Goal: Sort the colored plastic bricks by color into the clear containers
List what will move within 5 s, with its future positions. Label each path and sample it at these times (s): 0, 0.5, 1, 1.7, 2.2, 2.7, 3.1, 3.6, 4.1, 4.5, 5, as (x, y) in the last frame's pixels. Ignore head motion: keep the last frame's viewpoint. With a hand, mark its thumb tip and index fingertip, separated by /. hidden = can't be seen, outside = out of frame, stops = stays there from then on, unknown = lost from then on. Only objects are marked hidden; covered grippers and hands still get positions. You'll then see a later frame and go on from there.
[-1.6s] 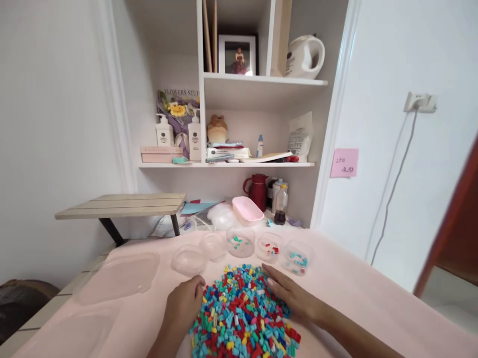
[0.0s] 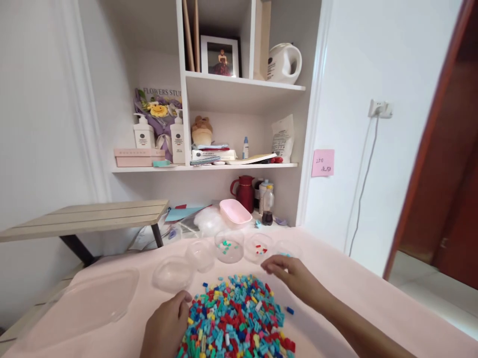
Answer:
right hand: (268, 265)/(261, 272) (257, 255)/(255, 254) (267, 248)/(261, 245) (298, 302)/(289, 297) (272, 282)/(262, 266) (273, 290)/(260, 293) (280, 278)/(272, 281) (273, 298)/(260, 293) (271, 301)/(259, 295) (270, 306)/(259, 298) (270, 307)/(261, 308)

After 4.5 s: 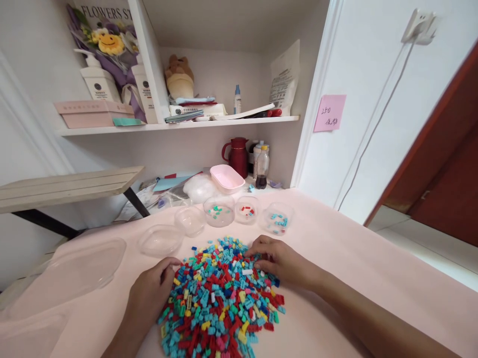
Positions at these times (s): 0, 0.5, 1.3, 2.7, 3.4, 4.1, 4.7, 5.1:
left hand: (172, 266)/(180, 267) (173, 266)/(180, 266) (173, 267)/(180, 266) (172, 267)/(180, 265) (172, 274)/(184, 272) (135, 264)/(149, 255) (164, 277)/(174, 266) (171, 275)/(181, 270)
right hand: (256, 265)/(244, 258) (256, 266)/(247, 267) (260, 259)/(251, 260) (291, 210)/(286, 207) (251, 262)/(240, 247) (251, 256)/(239, 246) stops

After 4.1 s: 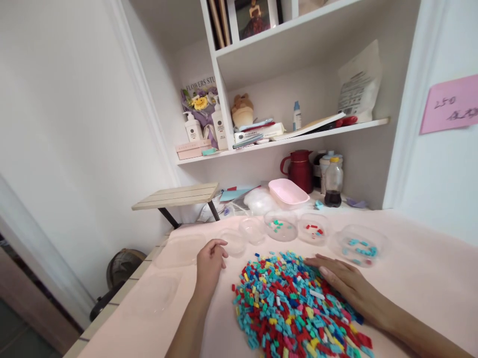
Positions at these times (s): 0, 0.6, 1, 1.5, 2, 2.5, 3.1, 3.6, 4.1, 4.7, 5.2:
small turquoise brick: hidden hidden hidden hidden hidden hidden (238, 259) (228, 231) (229, 241) stops
left hand: (221, 250)/(228, 247) (239, 265)/(246, 260) (243, 267)/(250, 266) (245, 268)/(252, 263) (243, 274)/(253, 266) (242, 278)/(249, 272) (235, 260)/(238, 258) (226, 235)/(229, 231) (203, 246)/(206, 238) (238, 256)/(248, 255) (242, 269)/(254, 265)

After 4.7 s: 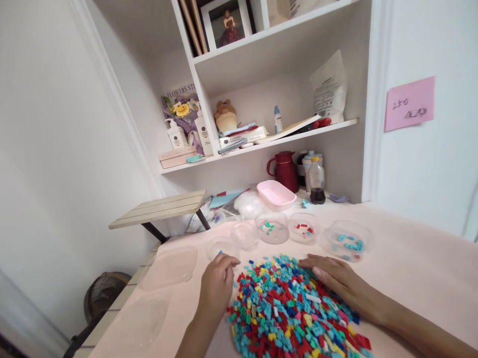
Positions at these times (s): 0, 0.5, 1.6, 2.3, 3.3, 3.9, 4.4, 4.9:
small turquoise brick: hidden hidden (219, 256) (217, 272) (209, 269) (221, 237) (226, 253) (226, 253)
left hand: (230, 268)/(241, 266) (236, 282)/(248, 276) (216, 262)/(219, 258) (204, 262)/(206, 258) (210, 273)/(213, 272) (221, 235)/(220, 235) (227, 268)/(232, 264) (227, 285)/(232, 280)
right hand: (314, 272)/(299, 264) (314, 275)/(301, 264) (314, 276)/(301, 264) (314, 279)/(300, 264) (312, 280)/(299, 266) (312, 277)/(297, 264) (312, 279)/(298, 265) (313, 282)/(299, 266)

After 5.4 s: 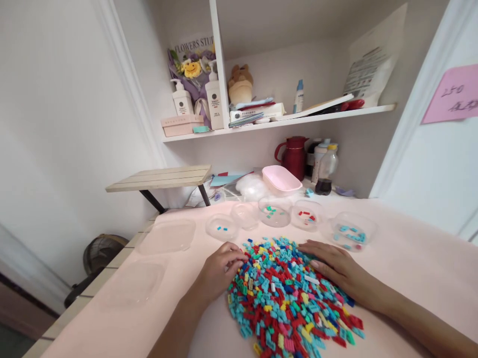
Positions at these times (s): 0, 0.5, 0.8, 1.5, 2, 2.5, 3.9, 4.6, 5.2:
small turquoise brick: hidden hidden hidden hidden (227, 243) (216, 228) (231, 234) stops
left hand: (242, 263)/(252, 263) (250, 276)/(257, 267) (247, 281)/(257, 270) (245, 280)/(247, 274) (227, 247)/(224, 245) (218, 232)/(216, 229) (216, 254)/(227, 251) (248, 271)/(258, 273) (241, 268)/(252, 263)

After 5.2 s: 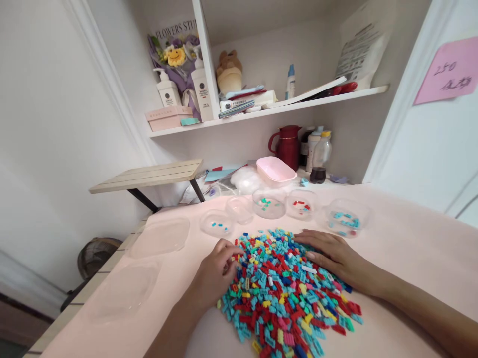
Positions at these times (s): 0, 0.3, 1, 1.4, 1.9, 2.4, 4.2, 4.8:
left hand: (236, 263)/(248, 257) (238, 267)/(250, 263) (235, 266)/(241, 265) (232, 259)/(236, 265) (231, 268)/(233, 274) (221, 283)/(237, 276) (225, 258)/(235, 245) (228, 258)/(234, 253)
right hand: (309, 256)/(294, 240) (308, 256)/(294, 239) (308, 257)/(294, 240) (308, 256)/(294, 240) (308, 257)/(294, 241) (308, 256)/(293, 239) (313, 248)/(304, 249) (312, 248)/(304, 252)

